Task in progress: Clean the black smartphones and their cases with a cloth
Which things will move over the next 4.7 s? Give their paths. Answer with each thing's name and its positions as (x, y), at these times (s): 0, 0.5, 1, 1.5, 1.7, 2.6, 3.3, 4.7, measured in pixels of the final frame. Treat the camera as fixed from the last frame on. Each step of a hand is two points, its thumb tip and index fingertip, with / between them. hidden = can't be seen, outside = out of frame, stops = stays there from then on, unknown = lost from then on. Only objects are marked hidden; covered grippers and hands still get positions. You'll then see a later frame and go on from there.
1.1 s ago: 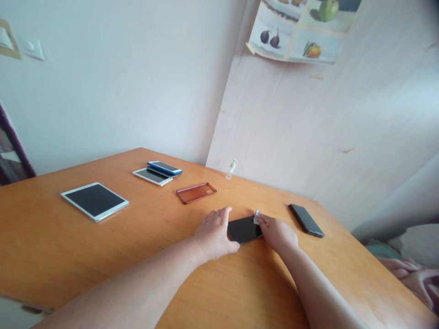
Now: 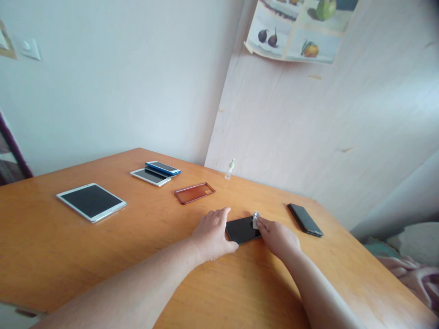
small white cloth: (256, 220) (260, 226) (257, 227) (262, 227) (261, 224) (260, 219) (264, 221) (248, 225)
right hand: (257, 223)/(254, 219) (261, 229)/(258, 225) (267, 228)/(268, 238) (271, 224)/(265, 225) (270, 225)/(264, 228) (267, 227)/(260, 225) (271, 225)/(264, 219) (251, 229)/(246, 231)

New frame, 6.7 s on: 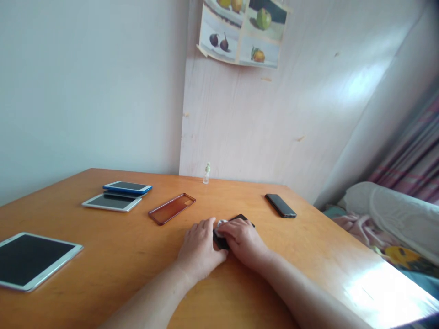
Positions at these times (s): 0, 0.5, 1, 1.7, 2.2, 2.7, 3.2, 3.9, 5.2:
small white cloth: (220, 228) (221, 229) (225, 231) (244, 222) stops
dark smartphone with gray back: (281, 205) (281, 205) (281, 205) (281, 205) (281, 205) (287, 199) (286, 192) (288, 180) (283, 202)
left hand: (219, 248)/(215, 220) (220, 248)/(213, 218) (220, 247)/(213, 219) (221, 242)/(214, 219) (217, 237)/(212, 220) (217, 235)/(212, 221) stops
right hand: (230, 233)/(220, 233) (228, 233)/(222, 236) (231, 236)/(228, 240) (277, 205)/(294, 201) (278, 210)/(291, 212) (291, 201)/(292, 209) (295, 197)/(290, 199) (290, 195)/(284, 192) (291, 205)/(296, 202)

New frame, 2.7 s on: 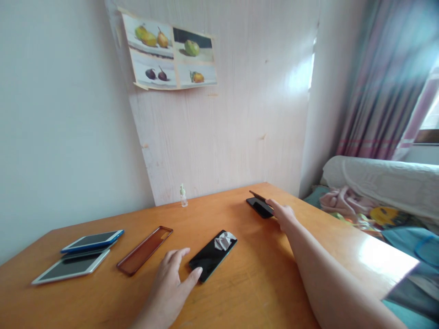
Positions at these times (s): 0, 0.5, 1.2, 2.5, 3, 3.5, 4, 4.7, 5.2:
dark smartphone with gray back: (263, 200) (259, 195) (254, 185) (261, 205) (263, 205) (250, 185) (247, 182) (246, 180) (263, 191)
right hand: (267, 201)/(272, 208) (269, 197)/(266, 200) (261, 198)/(255, 196) (269, 205)/(273, 200) (275, 199)/(274, 197) (265, 198)/(268, 191) (264, 196)/(267, 187) (265, 196)/(267, 187) (273, 198)/(278, 195)

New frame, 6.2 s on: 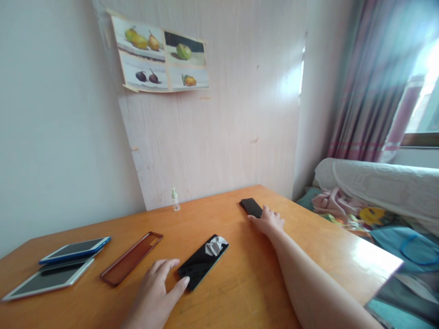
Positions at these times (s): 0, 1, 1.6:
small white cloth: (216, 246) (216, 246) (210, 254)
left hand: (183, 277)/(179, 263) (185, 280)/(179, 261) (193, 293)/(186, 262)
right hand: (252, 215)/(264, 207) (224, 231)/(224, 226) (214, 252)/(215, 251)

